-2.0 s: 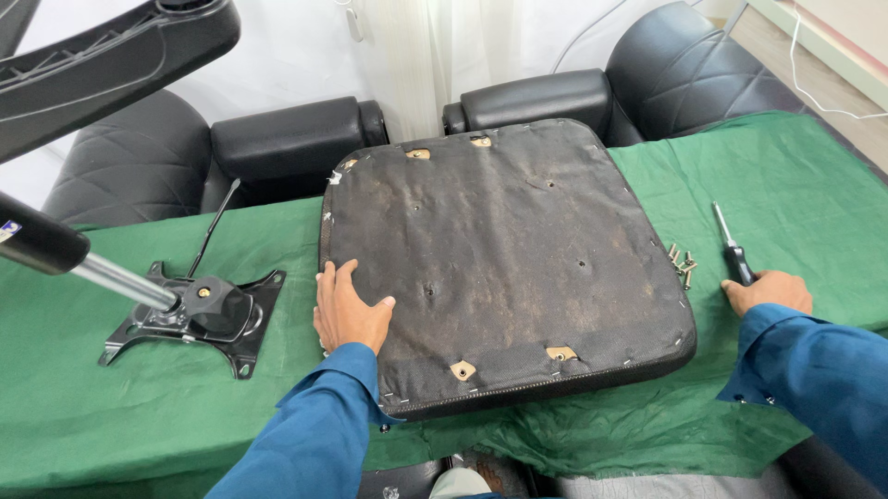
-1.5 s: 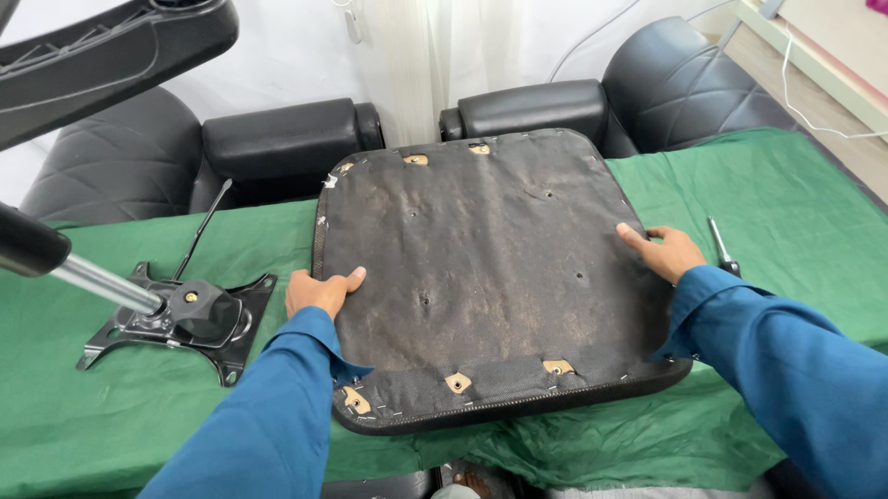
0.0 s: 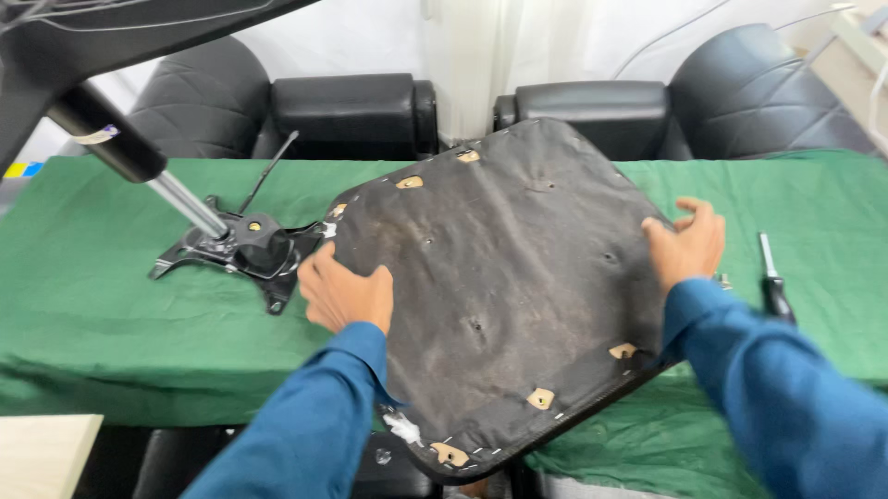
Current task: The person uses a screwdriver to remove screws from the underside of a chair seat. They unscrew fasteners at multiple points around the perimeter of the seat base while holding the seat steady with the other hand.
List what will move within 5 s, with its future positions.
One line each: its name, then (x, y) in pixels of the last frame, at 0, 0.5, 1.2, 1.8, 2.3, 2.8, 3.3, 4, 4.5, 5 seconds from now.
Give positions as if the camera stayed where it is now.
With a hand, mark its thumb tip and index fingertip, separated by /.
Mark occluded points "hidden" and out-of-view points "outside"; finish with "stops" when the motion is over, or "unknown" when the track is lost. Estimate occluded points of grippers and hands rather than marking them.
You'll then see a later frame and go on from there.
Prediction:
black chair seat: (506, 284) (509, 290) (519, 308) (512, 295) (552, 274) (546, 267) (556, 272) stops
black-handled screwdriver: (773, 286) (773, 286) (773, 286) (773, 286) (773, 286) (773, 286) (781, 278) (752, 198) (493, 200) (440, 153)
left hand: (378, 270)/(329, 246) (420, 224)/(391, 182) (442, 216)/(413, 173) (436, 210)/(399, 200) (460, 273)/(383, 236) (459, 268)/(390, 227) (464, 273)/(383, 238) (443, 278)/(397, 246) (456, 267)/(402, 225) (462, 267)/(403, 213)
right hand: (647, 225)/(683, 205) (631, 324)/(683, 363) (659, 365)/(639, 399) (670, 302)/(666, 315) (653, 226)/(672, 231) (649, 225)/(667, 224) (775, 284)/(809, 281) (790, 189)/(797, 204) (496, 173)/(509, 152) (440, 155)/(455, 128)

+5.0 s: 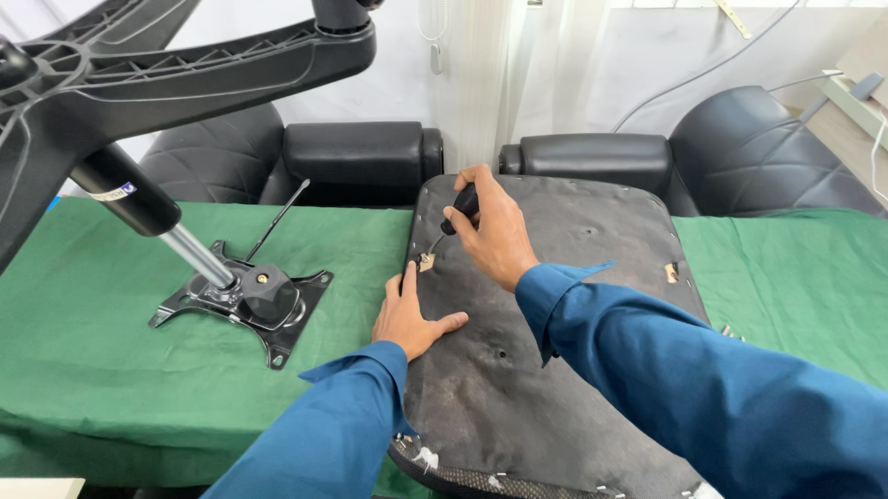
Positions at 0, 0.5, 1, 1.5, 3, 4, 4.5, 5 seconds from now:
black-handled screwdriver: (452, 222) (419, 183) (407, 177) (402, 184) (411, 186) (423, 172) (424, 181) (407, 200)
right hand: (448, 212)/(463, 187) (427, 210)/(438, 184) (419, 202)/(431, 176) (413, 191)/(416, 171) (431, 168)/(431, 151) (448, 165)/(438, 152) (448, 176)/(441, 155) (429, 178)/(429, 163)

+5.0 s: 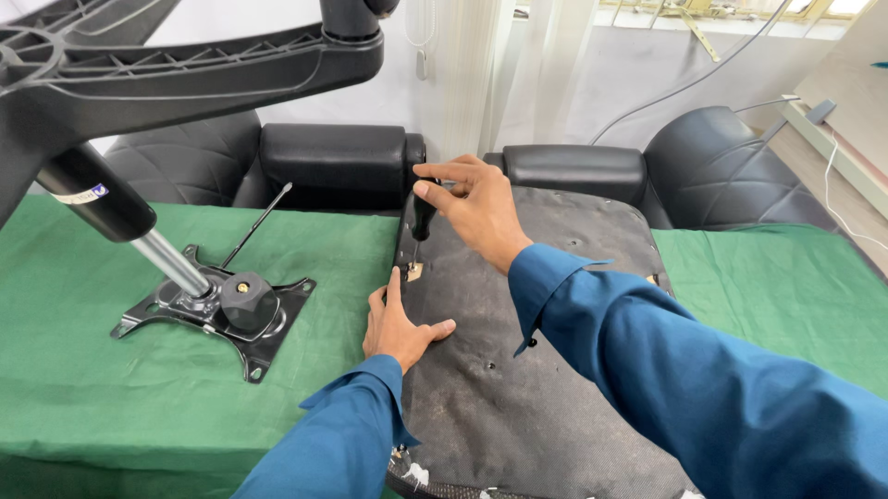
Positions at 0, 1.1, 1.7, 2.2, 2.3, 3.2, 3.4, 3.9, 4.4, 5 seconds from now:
right hand: (418, 187)/(418, 170) (441, 188)/(425, 173) (435, 185)/(432, 171) (432, 178)/(430, 169) (428, 181)/(424, 164) (438, 179)/(426, 162) (431, 178)/(430, 166) (447, 174)/(429, 164) (437, 174)/(422, 161) (422, 182)/(416, 164)

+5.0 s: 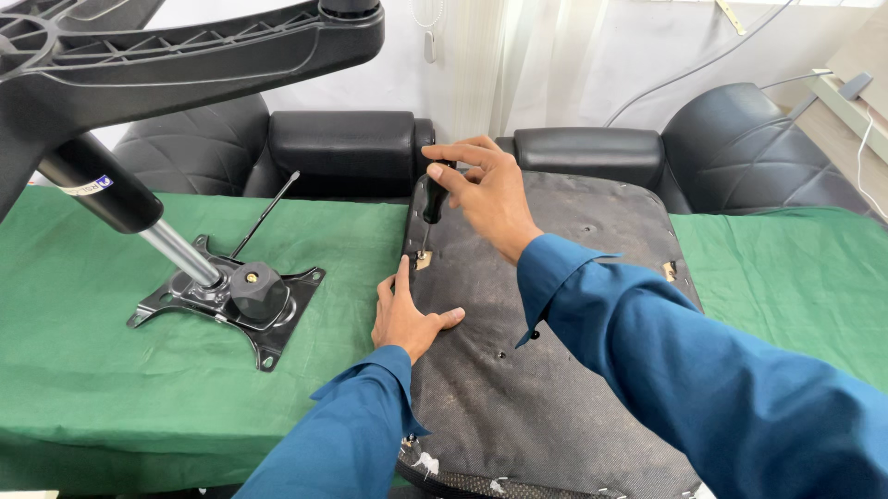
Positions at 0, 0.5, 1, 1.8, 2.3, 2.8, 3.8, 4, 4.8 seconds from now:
right hand: (432, 171)/(425, 152) (428, 168)/(427, 160) (434, 160)/(435, 146) (439, 154)/(444, 136) (441, 162)/(445, 149) (462, 160)/(446, 148) (428, 162)/(433, 149) (431, 163)/(430, 148) (445, 161)/(443, 144)

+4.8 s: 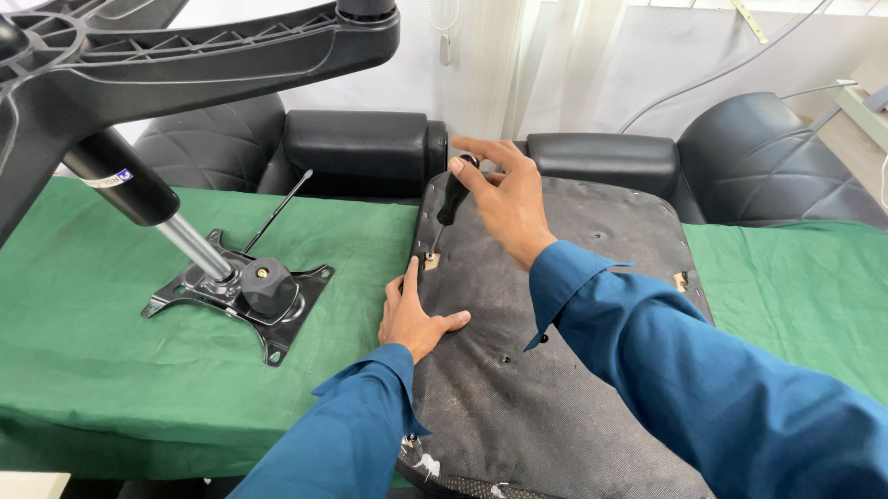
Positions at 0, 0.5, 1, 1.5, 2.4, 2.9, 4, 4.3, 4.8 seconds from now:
right hand: (456, 164)/(454, 147) (454, 158)/(453, 147) (461, 165)/(449, 153) (459, 167)/(448, 152) (454, 164)/(453, 150) (448, 173)/(434, 154) (445, 171)/(442, 146) (446, 171)/(446, 159) (460, 164)/(457, 149)

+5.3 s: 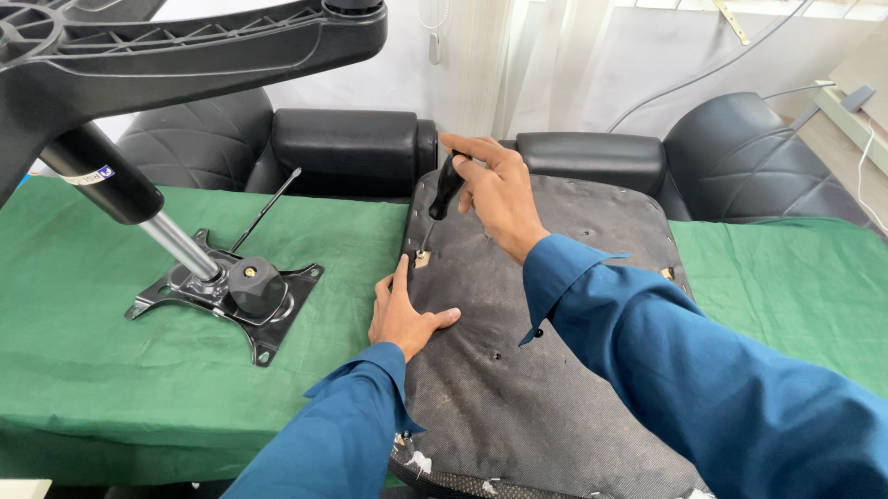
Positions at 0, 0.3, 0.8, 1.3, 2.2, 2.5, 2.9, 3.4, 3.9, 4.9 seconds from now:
right hand: (455, 158)/(441, 142) (441, 160)/(440, 149) (456, 159)/(449, 143) (457, 168)/(443, 151) (439, 163)/(439, 150) (441, 171)/(438, 146) (441, 165)/(439, 157) (428, 163)/(426, 147) (418, 167)/(414, 146) (426, 160)/(420, 142)

